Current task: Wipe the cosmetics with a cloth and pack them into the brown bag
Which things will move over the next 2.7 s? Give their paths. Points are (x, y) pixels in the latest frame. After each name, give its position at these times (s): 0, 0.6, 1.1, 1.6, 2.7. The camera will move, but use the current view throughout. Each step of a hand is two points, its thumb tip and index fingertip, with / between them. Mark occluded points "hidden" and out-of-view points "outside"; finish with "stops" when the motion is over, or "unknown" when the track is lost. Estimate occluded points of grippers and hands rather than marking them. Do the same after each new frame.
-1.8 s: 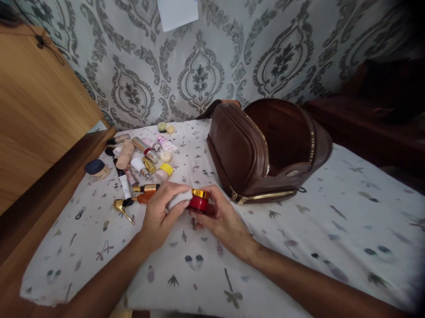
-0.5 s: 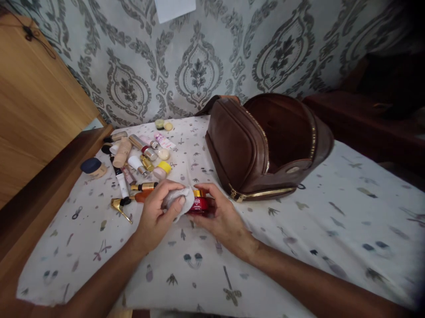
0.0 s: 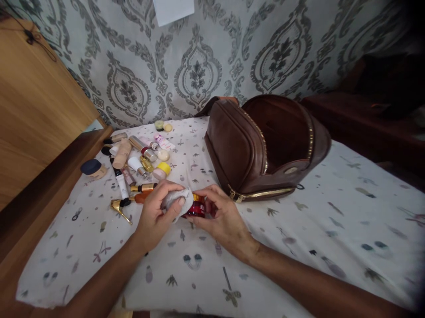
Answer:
white cloth: (181, 201) (182, 200) (180, 200) (184, 204) (170, 194)
red jar with gold lid: (197, 205) (198, 204) (198, 204) (199, 205) (194, 194)
left hand: (181, 197)/(184, 192) (181, 197)/(183, 191) (179, 196)/(182, 190) (183, 201)/(187, 194) (168, 189)/(170, 181)
right hand: (189, 215)/(189, 197) (188, 215)/(192, 193) (190, 214)/(193, 199) (189, 215)/(194, 202) (209, 184)/(194, 179)

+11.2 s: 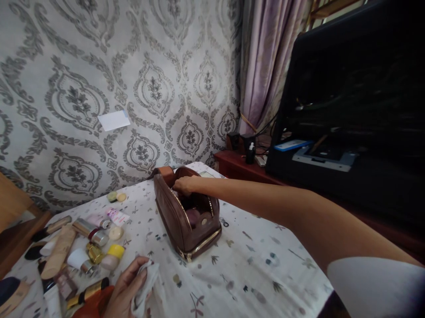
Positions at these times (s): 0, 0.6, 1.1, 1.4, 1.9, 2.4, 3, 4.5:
white cloth: (145, 288) (146, 289) (146, 287) (146, 286) (147, 288) (137, 285) (111, 281) (24, 303)
left hand: (144, 270)/(146, 260) (144, 270)/(146, 261) (145, 272)/(147, 261) (146, 269)/(149, 262) (144, 267)/(146, 259) (141, 270)/(144, 262) (113, 260)/(118, 257) (21, 286)/(36, 288)

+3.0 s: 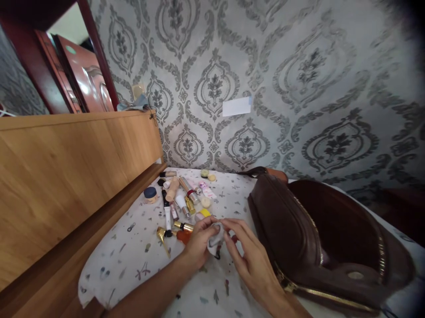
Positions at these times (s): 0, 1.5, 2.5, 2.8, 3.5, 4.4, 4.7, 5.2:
white cloth: (216, 238) (164, 207) (157, 208) (163, 214) (192, 227) (196, 232) (199, 238) (197, 235)
small jar with dark green lid: (205, 174) (205, 173) (213, 188) (212, 211) (212, 238) (205, 239) (211, 235) (210, 239)
left hand: (224, 226)/(221, 225) (165, 198)/(167, 203) (159, 202)/(161, 204) (165, 208)/(168, 207) (195, 220)/(197, 215) (196, 219)/(201, 220) (199, 230)/(203, 222) (198, 229)/(201, 221)
right hand: (227, 235)/(216, 223) (201, 174)/(203, 171) (214, 182)/(212, 183) (214, 207)/(214, 206) (221, 238)/(212, 230) (210, 244)/(210, 233) (219, 236)/(213, 231) (211, 239)/(209, 229)

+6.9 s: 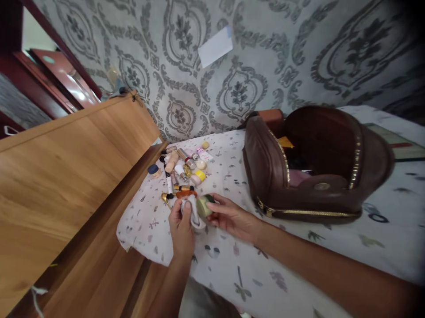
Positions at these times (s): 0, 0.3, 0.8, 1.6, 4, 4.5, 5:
white cloth: (194, 215) (205, 216) (200, 218) (198, 218) hidden hidden (205, 220)
left hand: (188, 202)/(193, 200) (203, 212)/(204, 203) (196, 207)/(195, 201) (192, 207)/(193, 200) unknown
right hand: (206, 205)/(205, 201) (208, 195)/(206, 198) (211, 189)/(207, 203) (204, 219)/(203, 198) (302, 152)/(292, 155) (306, 129)/(290, 133) (271, 117)/(283, 121)

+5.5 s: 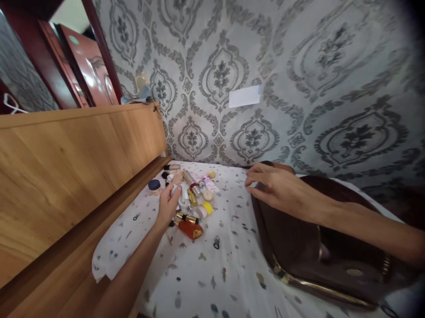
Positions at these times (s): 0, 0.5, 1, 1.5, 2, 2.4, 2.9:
white cloth: (177, 192) (155, 196) (171, 208) (209, 230) (212, 232) (211, 236) (213, 232)
beige jar with navy lid: (155, 186) (155, 185) (179, 195) (221, 236) (229, 240) (231, 234) (232, 229)
left hand: (180, 185)/(181, 191) (162, 188)/(153, 182) (184, 203)/(182, 186) (218, 217)/(215, 217) (216, 212)/(213, 222) (213, 214)/(217, 220) (209, 210)/(215, 215)
right hand: (249, 185)/(247, 189) (206, 208)/(204, 212) (204, 229)/(199, 206) (213, 248)/(217, 226) (220, 249)/(221, 224) (228, 245)/(222, 222) (233, 235)/(230, 223)

